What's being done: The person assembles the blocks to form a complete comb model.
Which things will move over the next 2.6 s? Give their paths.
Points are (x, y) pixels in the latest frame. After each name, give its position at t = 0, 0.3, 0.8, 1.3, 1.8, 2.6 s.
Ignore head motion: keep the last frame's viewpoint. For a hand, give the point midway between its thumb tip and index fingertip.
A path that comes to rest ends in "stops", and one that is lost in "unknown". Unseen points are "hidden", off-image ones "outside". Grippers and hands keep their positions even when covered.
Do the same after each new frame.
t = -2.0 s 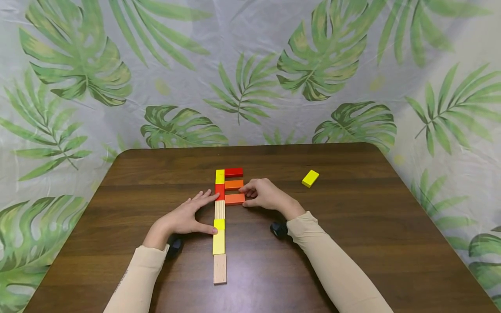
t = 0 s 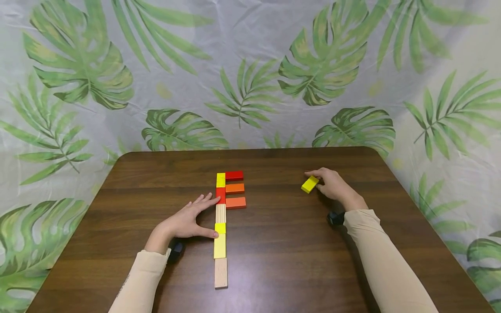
yellow wooden block: (310, 183) (306, 187) (303, 188) (300, 189) (286, 190) hidden
right hand: (315, 179) (314, 183) (313, 188) (309, 190) (297, 191) unknown

